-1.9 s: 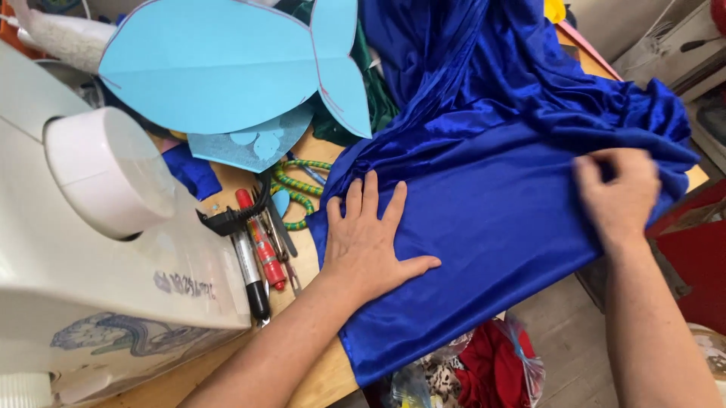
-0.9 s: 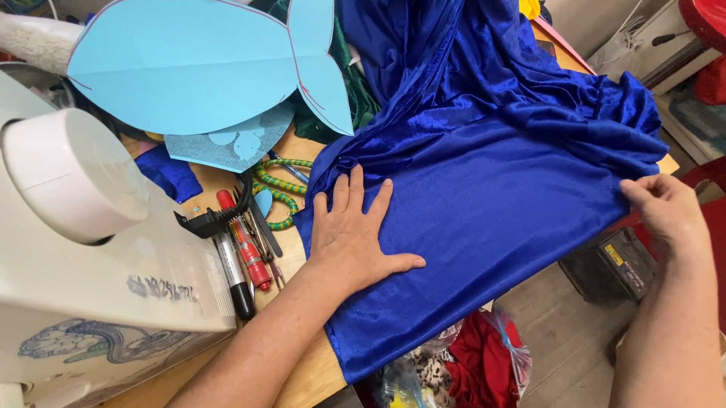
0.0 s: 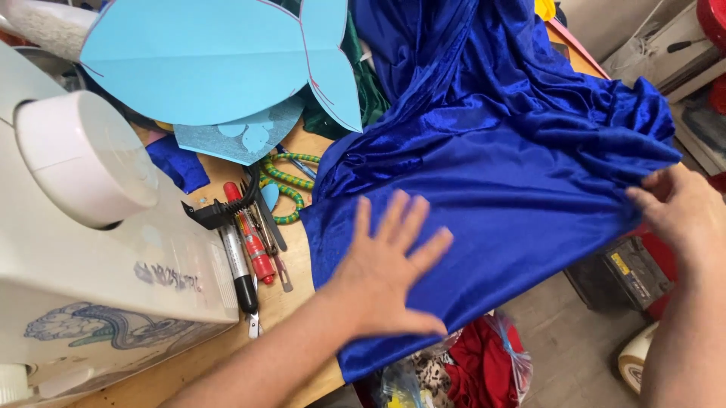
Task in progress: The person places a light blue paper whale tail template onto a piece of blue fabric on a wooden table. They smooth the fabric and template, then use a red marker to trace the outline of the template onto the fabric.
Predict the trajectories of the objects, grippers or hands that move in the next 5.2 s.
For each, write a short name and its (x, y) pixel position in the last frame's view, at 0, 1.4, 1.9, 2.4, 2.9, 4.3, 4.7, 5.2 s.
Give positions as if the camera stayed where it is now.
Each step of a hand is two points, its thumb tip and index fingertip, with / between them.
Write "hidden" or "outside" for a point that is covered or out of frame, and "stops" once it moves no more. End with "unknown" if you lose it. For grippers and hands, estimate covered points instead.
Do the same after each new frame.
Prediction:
royal blue satin fabric: (488, 164) (489, 163) (491, 159) (490, 160) (485, 146) (493, 143) stops
light blue paper whale template: (219, 59) (219, 59) (219, 59) (219, 59) (219, 59) (416, 202) (434, 242) (441, 238)
left hand: (447, 339)/(453, 239) (476, 215)/(465, 165) (391, 268)/(343, 196) (385, 297)/(389, 239) (377, 355)/(372, 285) (362, 345)/(353, 295) (321, 328)/(317, 345) (341, 316)/(324, 337)
right hand: (630, 193)/(642, 193) (507, 187)/(519, 155) (476, 165)/(486, 125) (475, 164)/(486, 124) (411, 109)/(413, 99) (503, 169)/(498, 156) (516, 210)/(510, 198) (517, 209)/(512, 196)

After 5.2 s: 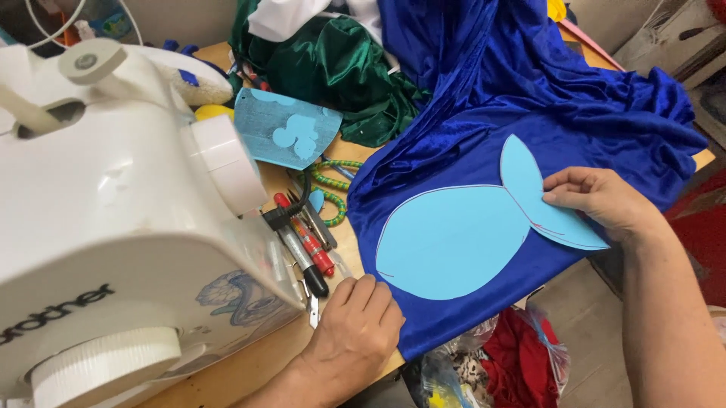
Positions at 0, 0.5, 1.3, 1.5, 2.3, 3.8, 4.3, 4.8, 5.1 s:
left hand: (398, 303)/(384, 322) (440, 309)/(432, 263) (477, 284)/(478, 233) (476, 286)/(479, 234) (428, 369)/(430, 314) (404, 335)/(380, 286) (404, 332)/(386, 271) (415, 330)/(393, 276) (454, 325)/(440, 271)
right hand: (546, 201)/(539, 190) (541, 183)/(544, 179) (554, 159)/(543, 135) (527, 203)/(518, 165) (495, 194)/(487, 154) (533, 228)/(539, 193) (533, 232)/(528, 200) (546, 214)/(533, 188) (505, 218)/(495, 179)

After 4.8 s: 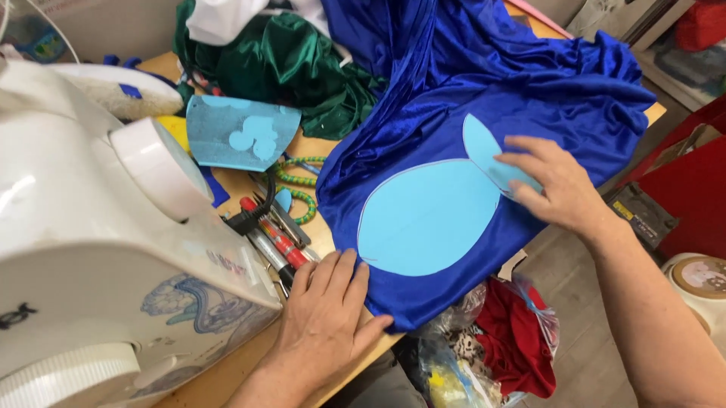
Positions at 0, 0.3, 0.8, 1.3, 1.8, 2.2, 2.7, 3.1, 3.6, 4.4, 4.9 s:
red marker: (276, 236) (276, 236) (276, 236) (276, 236) (276, 236) (276, 236) (276, 240) (348, 183) (421, 277) (594, 182) (576, 168)
red marker cap: (247, 204) (247, 204) (247, 204) (247, 204) (247, 204) (247, 204) (249, 204) (304, 229) (376, 315) (379, 253) (328, 230)
left hand: (393, 316)/(365, 265) (428, 304)/(410, 254) (443, 293)/(440, 235) (446, 291)/(442, 232) (446, 291)/(441, 234) (448, 302)/(439, 242) (422, 370)/(433, 355) (379, 384)/(373, 367) (386, 324)/(384, 307) (385, 263)/(398, 286) (320, 249)/(327, 211)
right hand: (510, 184)/(495, 160) (471, 194)/(458, 157) (488, 165)/(476, 142) (503, 186)/(490, 151) (468, 167)/(460, 133) (322, 227)/(302, 228) (281, 257)/(286, 260) (358, 176)/(357, 167) (419, 283)/(401, 269) (612, 179)/(588, 172) (568, 166)/(568, 157)

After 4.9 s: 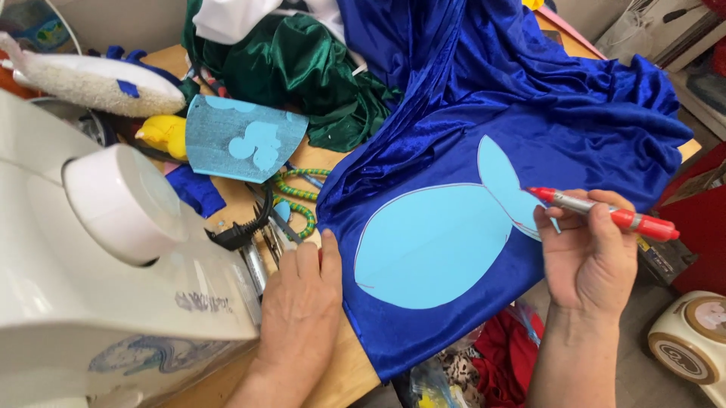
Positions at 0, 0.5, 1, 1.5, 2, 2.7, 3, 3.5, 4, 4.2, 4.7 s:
red marker: (604, 212) (541, 215) (414, 217) (409, 217) (411, 215) (403, 223) (397, 227) (393, 241) (391, 245) (391, 242) (394, 235)
red marker cap: (330, 252) (293, 224) stops
left hand: (316, 271)/(328, 231) (395, 322)/(409, 277) (447, 368)/(419, 297) (331, 350)/(341, 330) (310, 245)/(307, 238) (415, 356)/(386, 306) (420, 366)/(385, 306) (423, 370)/(385, 305) stops
right hand: (595, 209)/(596, 200) (522, 215)/(526, 206) (389, 234)/(398, 218) (389, 231)/(395, 214) (391, 229)/(399, 210) (382, 239)/(388, 221) (373, 247)/(382, 227) (369, 263)/(378, 241) (365, 267)/(374, 246) (366, 262)/(375, 242) (368, 251)/(379, 234)

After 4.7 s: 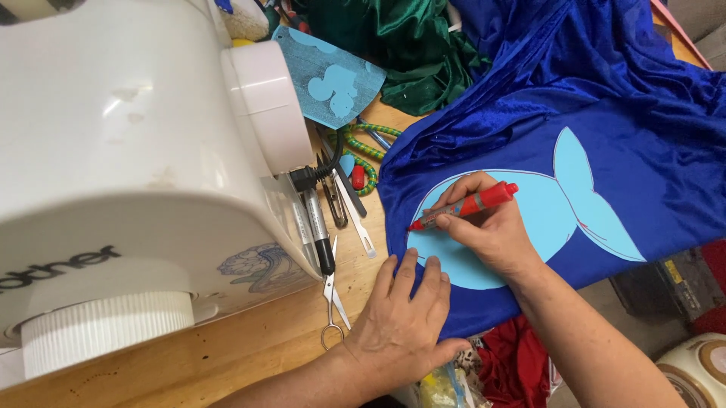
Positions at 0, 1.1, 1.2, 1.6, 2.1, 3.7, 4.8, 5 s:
red marker: (464, 207) (478, 194) (476, 193) (485, 187) (489, 184) (494, 182) (495, 182) (501, 180)
left hand: (471, 345)/(444, 274) (477, 341)/(446, 274) (480, 332)/(448, 264) (479, 303)/(449, 238) (479, 286)/(452, 234) (543, 405)/(539, 362) (470, 258)/(457, 224) (471, 257)/(456, 225)
right hand: (438, 217)/(453, 202) (448, 201)/(468, 190) (446, 201)/(467, 189) (456, 191)/(473, 181) (462, 184)/(479, 177) (465, 183)/(484, 173) (466, 183)/(485, 174) (470, 178)/(491, 173)

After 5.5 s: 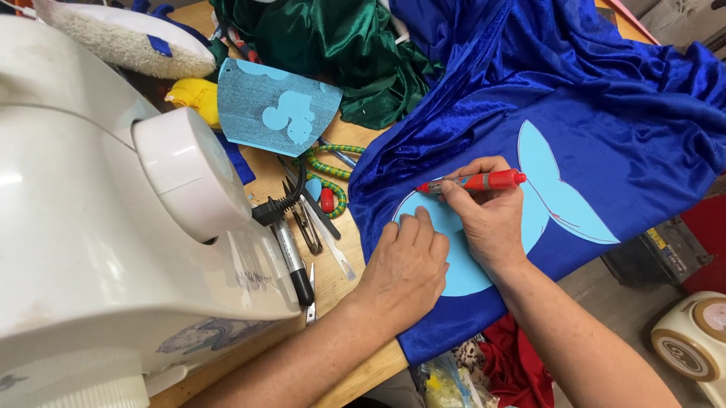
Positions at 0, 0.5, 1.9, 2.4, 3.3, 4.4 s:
red marker: (472, 182) (487, 178) (514, 174) (533, 173) (551, 174) (584, 178)
left hand: (446, 263)/(431, 235) (440, 268)/(440, 223) (446, 263)/(449, 226) (447, 255)/(454, 229) (491, 232)/(488, 204) (495, 232)/(511, 201)
right hand: (442, 182)/(461, 175) (458, 175)/(476, 168) (487, 167)/(506, 163) (505, 165)/(525, 162) (522, 165)/(540, 161) (556, 167)/(574, 168)

